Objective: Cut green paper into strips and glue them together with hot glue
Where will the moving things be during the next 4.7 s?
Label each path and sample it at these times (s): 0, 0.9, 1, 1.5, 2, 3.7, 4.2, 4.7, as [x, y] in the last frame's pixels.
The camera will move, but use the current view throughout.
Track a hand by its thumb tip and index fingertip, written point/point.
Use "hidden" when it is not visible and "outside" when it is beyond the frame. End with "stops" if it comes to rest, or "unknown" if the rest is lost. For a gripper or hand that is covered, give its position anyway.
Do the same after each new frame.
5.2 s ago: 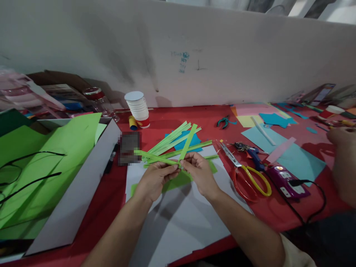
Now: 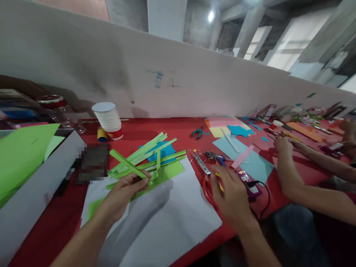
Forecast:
folded green paper strips, joined in a V: [151, 175] [148, 186] [148, 187] [148, 185] [148, 185] [137, 169] [135, 172] [140, 170]
blue hot glue gun: [219, 159] [192, 179] [185, 190] [178, 195] [176, 195] [210, 152] stops
left hand: [151, 178]/[148, 177] [151, 191]/[150, 191] [151, 192]/[151, 190] [150, 193]/[151, 191] [150, 193]/[152, 190] [134, 169]/[130, 169] [136, 170]/[133, 168] [138, 170]/[136, 169]

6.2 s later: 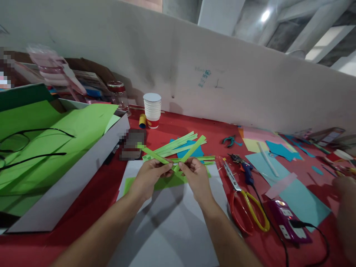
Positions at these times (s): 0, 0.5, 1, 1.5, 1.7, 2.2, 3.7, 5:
right hand: [179, 162]/[182, 164] [179, 163]/[181, 163] [179, 162]/[181, 164] [177, 163]/[176, 167] [178, 164]/[176, 167] [176, 165]/[177, 168] [174, 168]/[177, 166] [176, 165]/[178, 170]

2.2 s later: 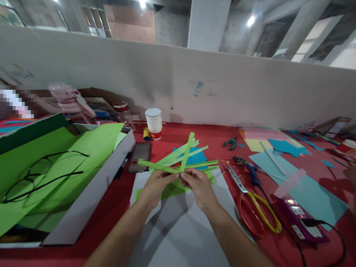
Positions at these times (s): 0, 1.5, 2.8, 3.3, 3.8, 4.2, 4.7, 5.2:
left hand: [181, 176]/[183, 174] [182, 175]/[180, 176] [182, 174]/[179, 174] [180, 172]/[179, 172] [181, 175]/[175, 174] [182, 175]/[175, 174] [180, 173]/[175, 173] [183, 176]/[181, 178]

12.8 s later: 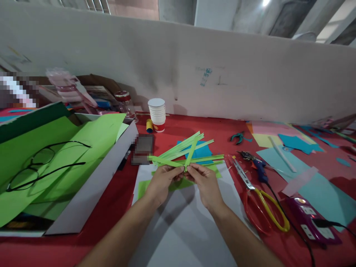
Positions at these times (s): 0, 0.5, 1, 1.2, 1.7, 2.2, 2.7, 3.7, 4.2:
right hand: [187, 167]/[185, 166] [187, 168]/[187, 169] [186, 170]/[187, 167] [186, 169]/[186, 168] [187, 168]/[189, 170] [190, 166]/[189, 165] [187, 170]/[185, 174] [188, 167]/[187, 169] [187, 167]/[188, 167]

